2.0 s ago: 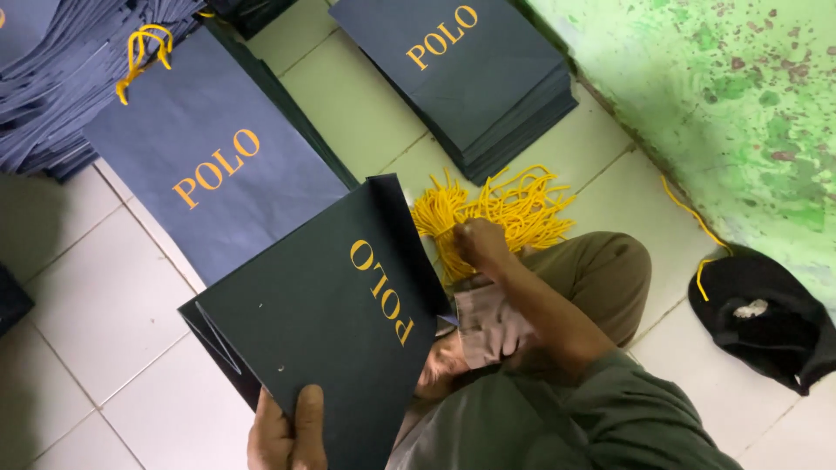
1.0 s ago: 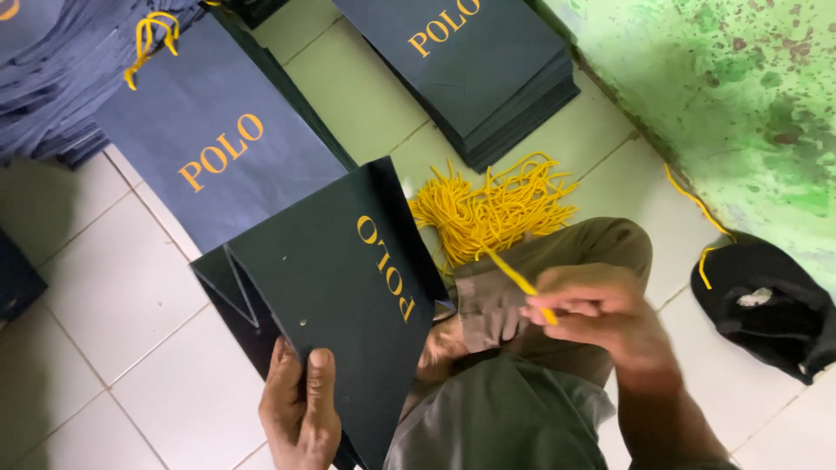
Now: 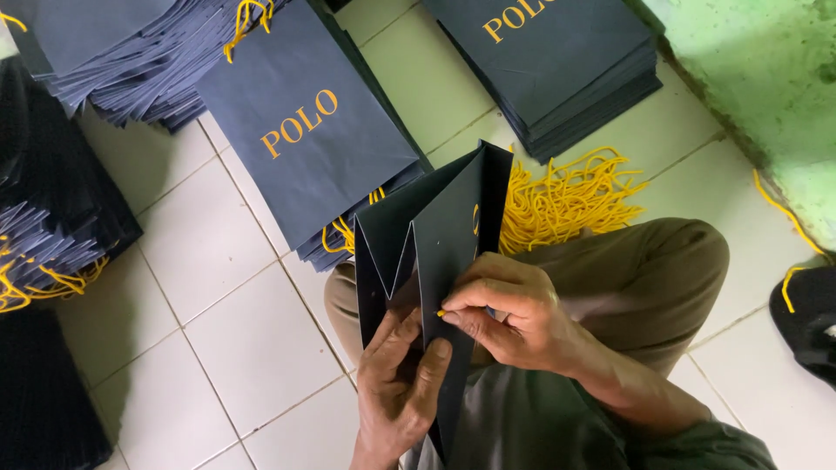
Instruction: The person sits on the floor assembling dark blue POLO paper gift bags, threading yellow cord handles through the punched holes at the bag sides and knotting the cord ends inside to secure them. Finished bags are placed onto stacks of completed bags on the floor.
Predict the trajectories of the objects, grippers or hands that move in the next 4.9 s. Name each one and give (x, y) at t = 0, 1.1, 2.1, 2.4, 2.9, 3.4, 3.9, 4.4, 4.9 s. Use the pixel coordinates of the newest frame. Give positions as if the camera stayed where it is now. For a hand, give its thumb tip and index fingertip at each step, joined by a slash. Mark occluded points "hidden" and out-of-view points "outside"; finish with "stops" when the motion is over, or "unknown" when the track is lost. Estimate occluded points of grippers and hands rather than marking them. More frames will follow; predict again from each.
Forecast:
dark blue POLO paper bag: (434, 261) (451, 258) (460, 255) (446, 267) (450, 272) (457, 276) (457, 253) (490, 257) (495, 230)
yellow cord handle: (443, 313) hidden hidden hidden hidden hidden (479, 287) (449, 305) (447, 277)
left hand: (444, 349)/(444, 309) (472, 373)/(461, 312) (475, 369)/(463, 311) (456, 364)/(467, 323) (461, 350)/(465, 323) (457, 324)/(462, 314) (438, 305)/(446, 301) (417, 320)/(418, 307) (450, 293)/(448, 300)
right hand: (449, 315)/(447, 310) (471, 334)/(466, 334) (477, 320)/(472, 322) (486, 319)/(478, 314) (481, 329)/(484, 337) (474, 322)/(472, 311) (477, 329)/(485, 298) (491, 294)/(490, 293) (467, 295)/(448, 285)

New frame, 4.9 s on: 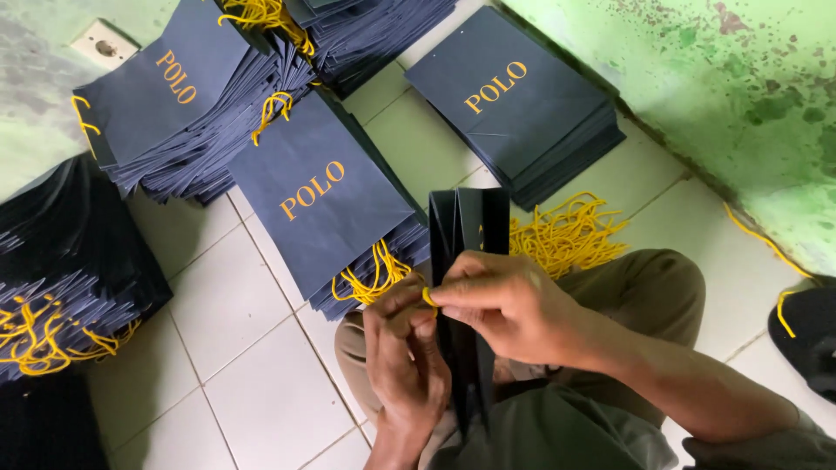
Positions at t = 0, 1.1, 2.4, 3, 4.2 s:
dark blue POLO paper bag: (464, 255) (466, 255) (479, 284) (472, 301) (486, 286)
yellow cord handle: (428, 296) (442, 290) (435, 306) (440, 312) (442, 317)
left hand: (433, 312)/(431, 316) (438, 291)/(431, 289) (418, 311)/(419, 311) (440, 323)/(433, 319) (428, 331)/(427, 313)
right hand: (447, 312)/(429, 301) (449, 292)/(454, 294) (463, 292)/(451, 293) (455, 300)/(445, 302) (463, 298)/(458, 305)

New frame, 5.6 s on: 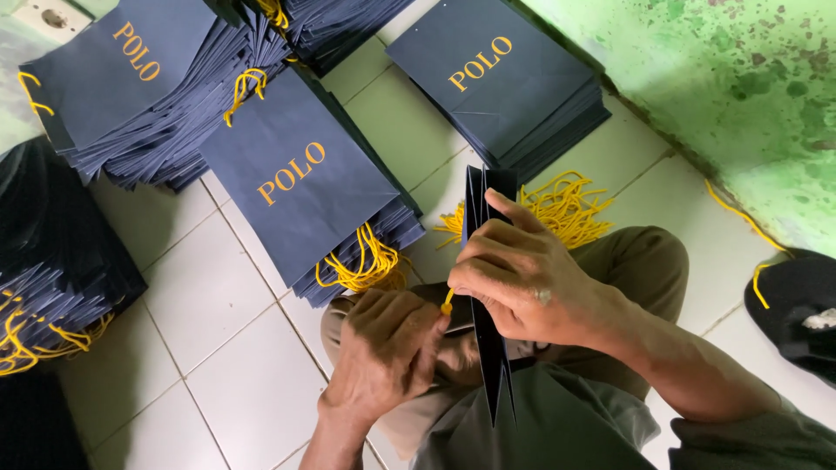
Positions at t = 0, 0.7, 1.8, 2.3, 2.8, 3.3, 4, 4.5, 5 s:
dark blue POLO paper bag: (486, 274) (481, 272) (429, 286) (406, 282) (391, 284) (412, 250) (440, 266) (467, 242) (459, 239)
yellow cord handle: (448, 302) (427, 295) (416, 272) (418, 281) (449, 279) (452, 318) (544, 274) (502, 244) (493, 239)
left hand: (446, 318)/(437, 321) (426, 312)/(417, 306) (397, 333)/(383, 294) (376, 339)/(343, 300) (338, 332)/(331, 315) (381, 307)/(349, 280) (427, 334)/(427, 301) (461, 317)/(463, 296) (457, 318)/(464, 300)
right hand: (465, 274)/(464, 286) (448, 273)/(452, 280) (441, 289)/(438, 273) (456, 287)/(455, 285) (542, 291)/(540, 279) (548, 400)/(533, 401) (676, 290)/(675, 277) (501, 296)/(495, 285) (473, 297)/(470, 286)

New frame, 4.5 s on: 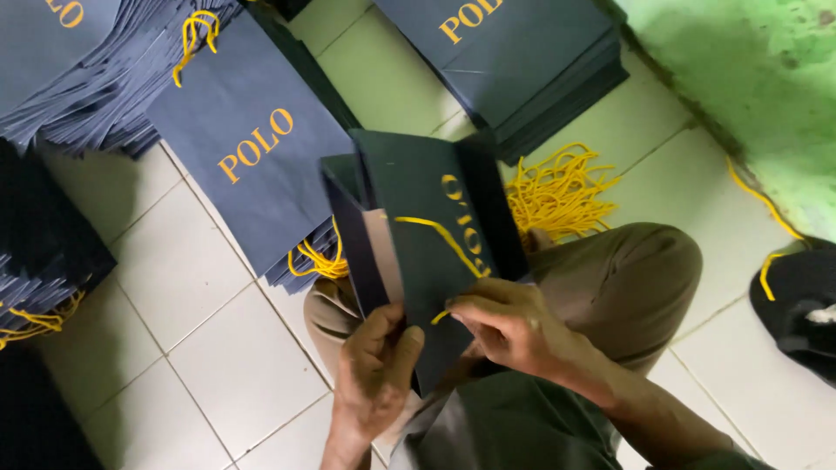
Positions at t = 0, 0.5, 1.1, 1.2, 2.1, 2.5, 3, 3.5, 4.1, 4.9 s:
dark blue POLO paper bag: (428, 248) (421, 243) (413, 242) (413, 242) (405, 241) (409, 243) (413, 237) (416, 243) (423, 239) (415, 236)
yellow cord handle: (465, 258) (457, 248) (453, 250) (452, 248) (460, 243) (466, 247) stops
left hand: (417, 337)/(422, 310) (413, 337)/(423, 315) (421, 348)/(427, 325) (423, 348)/(427, 324) (426, 345)/(426, 321) (438, 351)/(436, 326) (445, 345)/(444, 327) (433, 331)/(437, 322) (428, 328)/(434, 320) (420, 326)/(423, 320)
right hand: (460, 318)/(452, 310) (431, 315)/(427, 306) (437, 314)/(426, 312) (440, 314)/(427, 313) (445, 308)/(439, 307) (443, 311)/(443, 310) (453, 312)/(449, 309) (450, 308)/(440, 305) (451, 309)/(443, 302) (439, 300)/(439, 304)

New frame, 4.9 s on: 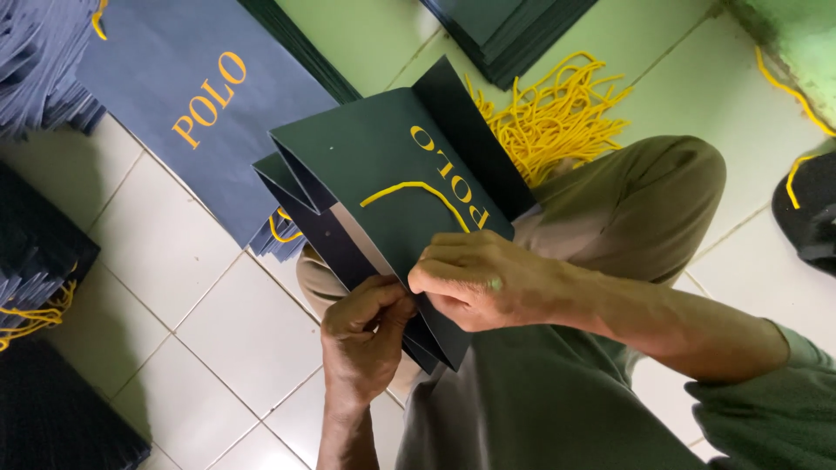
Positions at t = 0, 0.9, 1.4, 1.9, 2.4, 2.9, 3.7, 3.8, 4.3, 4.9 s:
left hand: (414, 304)/(416, 299) (407, 308)/(409, 301) (416, 325)/(415, 316) (416, 328)/(419, 312) (404, 314)/(411, 301) (400, 306)/(406, 295) (412, 304)/(415, 298) (411, 305)/(415, 301) (424, 314)/(426, 306) (415, 302)/(417, 297)
right hand: (430, 279)/(428, 287) (428, 283)/(419, 285) (425, 304)/(423, 305) (426, 296)/(417, 295) (424, 294)/(410, 294) (422, 292)/(400, 289) (436, 286)/(435, 290) (436, 293)/(433, 294) (443, 299)/(447, 300) (432, 292)/(438, 292)

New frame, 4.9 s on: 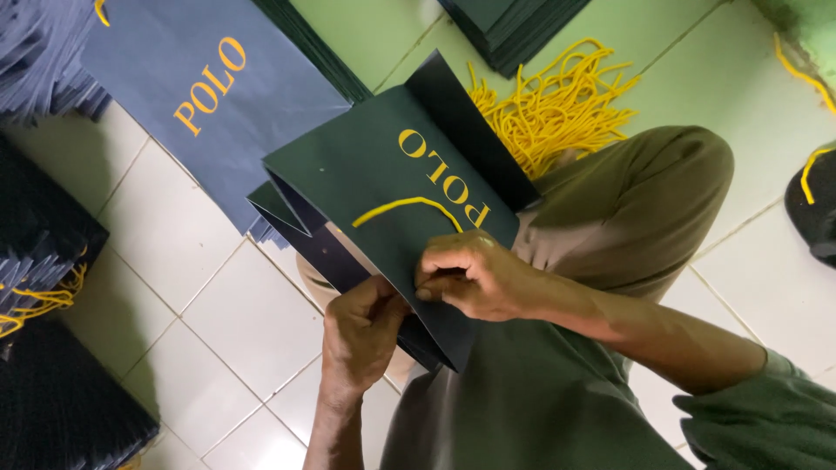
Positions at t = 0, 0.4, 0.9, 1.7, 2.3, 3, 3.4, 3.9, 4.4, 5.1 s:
dark blue POLO paper bag: (395, 209) (379, 212) (352, 233) (347, 237) (335, 237) (338, 232) (345, 233) (347, 239) (350, 237) (340, 226)
yellow cord handle: (452, 219) (442, 223) (434, 230) (428, 240) (415, 234) (418, 239) (422, 240) (424, 243) (430, 238) (420, 230)
left hand: (411, 300)/(413, 296) (413, 325)/(416, 303) (398, 363)/(402, 335) (411, 380)/(412, 336) (404, 357)/(400, 327) (405, 357)/(401, 343) (415, 365)/(410, 344) (420, 371)/(407, 342) (424, 371)/(410, 340) (422, 355)/(414, 321)
right hand: (428, 291)/(432, 290) (428, 290)/(420, 287) (425, 322)/(425, 319) (412, 326)/(412, 328) (413, 308)/(398, 308) (407, 326)/(404, 316) (412, 326)/(415, 326) (427, 319)/(413, 316) (425, 315)/(414, 313) (416, 304)/(400, 303)

